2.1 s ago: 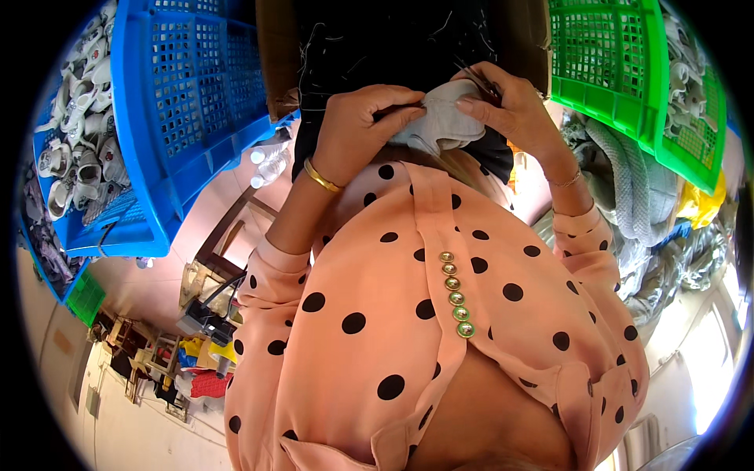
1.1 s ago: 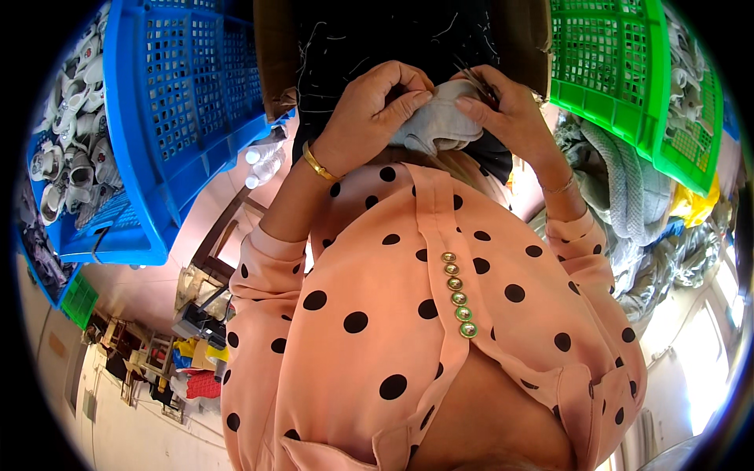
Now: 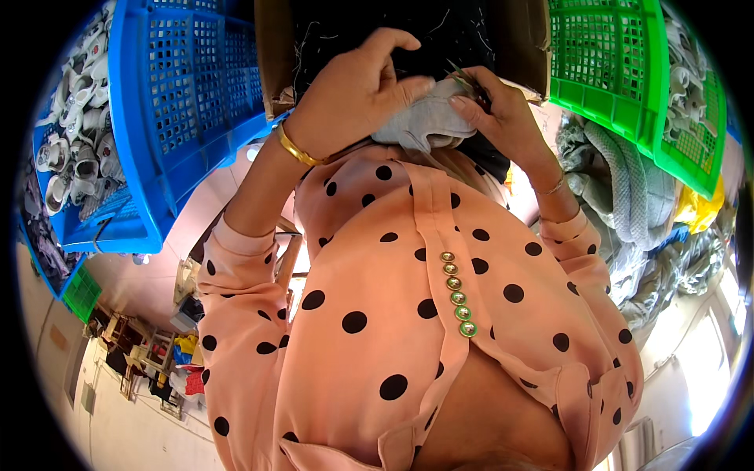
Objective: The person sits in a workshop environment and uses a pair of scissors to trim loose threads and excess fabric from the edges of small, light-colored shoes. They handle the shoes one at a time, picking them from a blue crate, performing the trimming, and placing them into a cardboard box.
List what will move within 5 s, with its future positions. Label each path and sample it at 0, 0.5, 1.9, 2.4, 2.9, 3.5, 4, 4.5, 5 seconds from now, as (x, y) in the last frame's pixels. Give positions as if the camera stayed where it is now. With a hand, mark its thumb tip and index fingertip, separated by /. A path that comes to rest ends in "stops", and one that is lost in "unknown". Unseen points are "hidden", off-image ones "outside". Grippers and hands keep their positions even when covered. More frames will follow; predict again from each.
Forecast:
small metal scissors: (471, 82) (486, 88) (465, 133) (464, 141) (456, 141) (443, 93) (425, 96) (418, 97) (418, 97)
left hand: (421, 78)/(406, 78) (438, 71)/(423, 100) (401, 159)/(402, 140) (417, 159)/(412, 151) (409, 152)/(406, 148) (398, 120)/(396, 108) (391, 111)/(389, 106) stops
right hand: (449, 103)/(460, 81) (471, 103)/(495, 91) (445, 157)/(479, 137) (460, 160)/(500, 145) (455, 156)/(493, 145) (438, 109)/(478, 88) (432, 107)/(463, 82) (427, 105)/(448, 80) (427, 105)/(446, 80)

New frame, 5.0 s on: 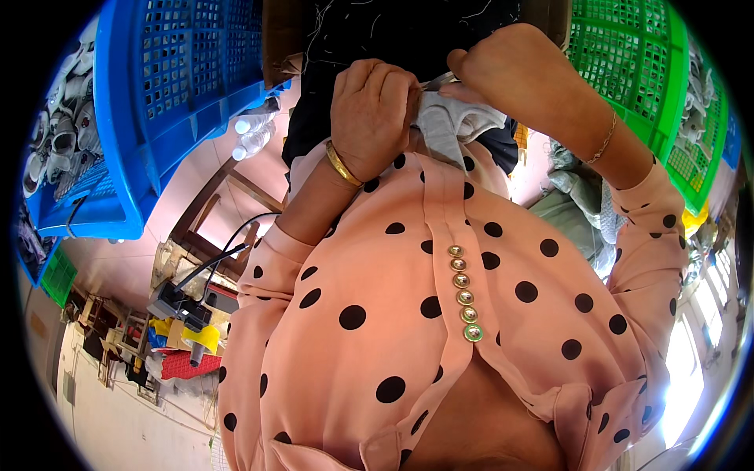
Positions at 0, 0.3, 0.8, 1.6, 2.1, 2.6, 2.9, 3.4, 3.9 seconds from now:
small light gray shoe with strap and tractor print: (448, 115) (447, 115) (460, 105) (451, 156) (440, 152) (428, 139) (423, 141) (407, 150) (411, 161)
small metal scissors: (444, 80) (442, 80) (458, 35) (542, 55) (518, 48) (479, 79) (465, 61) (456, 109) (440, 111)
left hand: (408, 92)/(410, 84) (410, 90)/(409, 84) (415, 135)/(453, 114) (456, 109)/(456, 92) (435, 92)/(445, 87) (424, 68)/(430, 74) (431, 86)/(430, 92) (404, 77)/(407, 89) (414, 82)/(409, 107)
right hand: (453, 90)/(476, 68) (452, 91)/(473, 68) (458, 48)/(481, 44) (495, 69)/(490, 67) (485, 59)/(479, 79) (446, 92)/(453, 80) (440, 82)/(437, 85) (446, 128)/(492, 113) (434, 129)/(484, 116)

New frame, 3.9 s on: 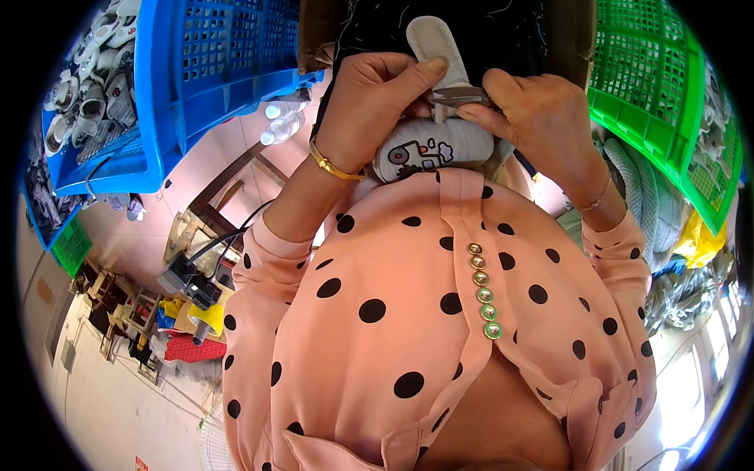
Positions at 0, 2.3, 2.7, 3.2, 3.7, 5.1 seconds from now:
small light gray shoe with strap and tractor print: (438, 141) (438, 145) (467, 121) (531, 78) (487, 85) (499, 116)
small metal scissors: (469, 97) (486, 94) (525, 29) outside (567, 23) (561, 38)
left hand: (444, 64)/(439, 91) (436, 86)/(440, 90) (462, 88)/(457, 69) (519, 67)/(510, 23) (475, 7)/(471, 6) (477, 41)/(488, 9)
right hand: (462, 114)/(511, 104) (480, 104)/(528, 99) (474, 66)/(487, 11) outside (543, 46)/(598, 47) (553, 51)/(613, 67)

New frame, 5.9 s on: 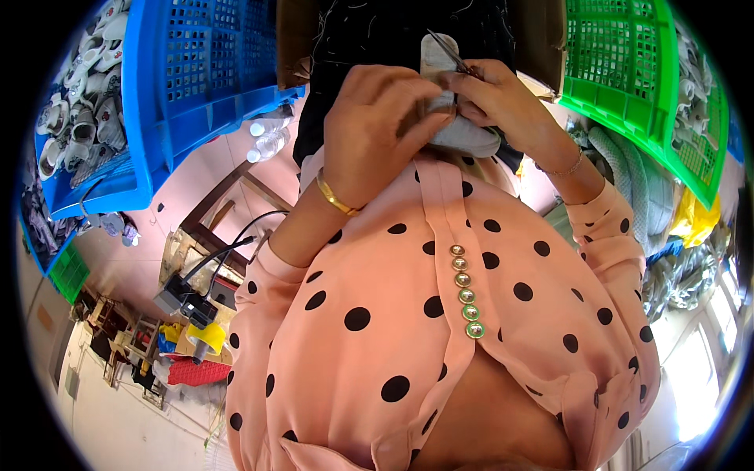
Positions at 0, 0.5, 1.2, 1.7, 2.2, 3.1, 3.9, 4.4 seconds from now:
small light gray shoe with strap and tractor print: (452, 127) (455, 120) (448, 117) (450, 117) (449, 116) (433, 115) (423, 116) (414, 113)
small metal scissors: (459, 61) (467, 66) (473, 86) (473, 87) (469, 87) (463, 70) (469, 48) (487, 124)
left hand: (435, 114)/(430, 84) (438, 92)/(441, 81) (433, 82)/(428, 77) (434, 83)/(431, 76) (430, 83)/(428, 75) (411, 79)/(408, 65) (343, 65)/(350, 58) (379, 108)/(369, 97)
right hand: (444, 79)/(454, 100) (452, 73)/(462, 94) (469, 100)/(503, 93) (471, 98)/(506, 94) (469, 95)/(501, 92) (438, 72)/(455, 97) (448, 65)/(449, 86) (446, 126)/(447, 122)

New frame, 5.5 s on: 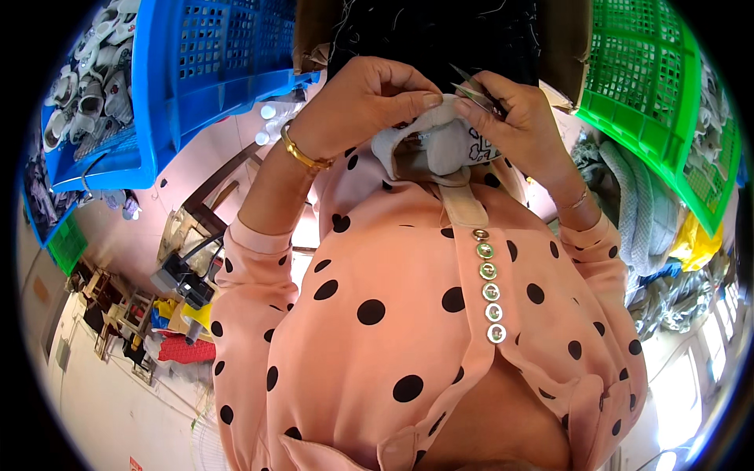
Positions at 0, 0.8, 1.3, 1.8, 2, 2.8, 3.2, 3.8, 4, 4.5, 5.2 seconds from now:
small light gray shoe with strap and tractor print: (438, 139) (428, 140) (428, 139) (429, 138) (429, 138) (434, 134) (441, 132) (446, 134) (447, 121) (459, 95) (462, 99)
small metal scissors: (481, 93) (466, 111) (464, 109) (461, 107) (461, 107) (476, 81) (468, 77) (472, 83) (498, 73) (524, 57) (487, 106)
left hand: (434, 103)/(436, 103) (417, 114)/(424, 109) (414, 109)/(424, 104) (414, 107)/(423, 102) (416, 108)/(423, 103) (417, 104)/(427, 100) (417, 98)/(424, 78) (411, 94)/(411, 62) (430, 103)/(436, 86) (453, 123)/(447, 95) (456, 94)/(446, 91)
right hand: (455, 111)/(466, 103) (455, 133)/(499, 116) (451, 129)/(489, 111) (450, 127)/(487, 111) (451, 126)/(483, 109) (462, 102)/(480, 98) (450, 94)/(464, 96) (450, 102)/(470, 104) (460, 86)/(471, 95) (507, 64)/(499, 83) (485, 116)/(510, 121)

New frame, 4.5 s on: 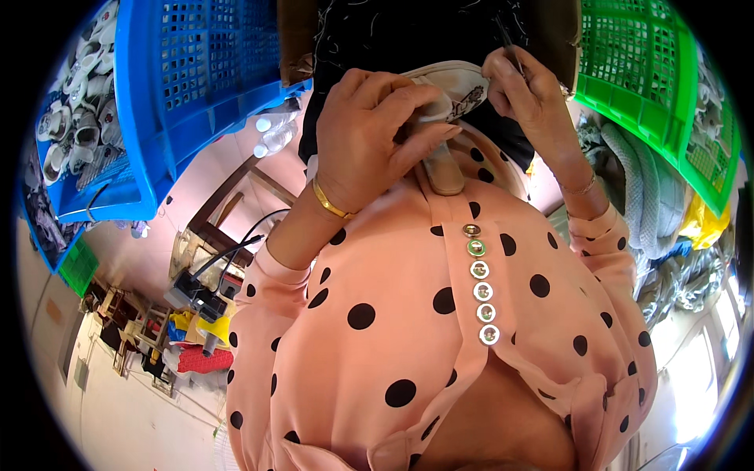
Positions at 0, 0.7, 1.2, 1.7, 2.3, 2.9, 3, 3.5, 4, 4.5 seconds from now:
small light gray shoe with strap and tractor print: (445, 97) (449, 100) (431, 98) (421, 104) (429, 122) (428, 62) (420, 54) (448, 13) (439, 33) (477, 102)
small metal scissors: (510, 49) (477, 104) (481, 98) (463, 108) (475, 60) (484, 131) (542, 98) (558, 39) (528, 92) (507, 72)
left hand: (441, 127)/(432, 99) (442, 96)/(432, 94) (395, 74)/(397, 83) (387, 109)/(380, 76) (400, 106)/(410, 101) (399, 86)/(407, 64) (397, 84)/(397, 57) outside (486, 108)/(446, 43) (482, 157)/(463, 132)
right hand: (492, 60)/(487, 80) (474, 115)/(503, 117) (465, 118)/(480, 96) (453, 119)/(442, 92) (452, 87)/(450, 81) (482, 116)/(461, 73) (490, 98)/(491, 42) (516, 41)/(502, 37) (490, 87)/(487, 71) (501, 82)/(507, 70)

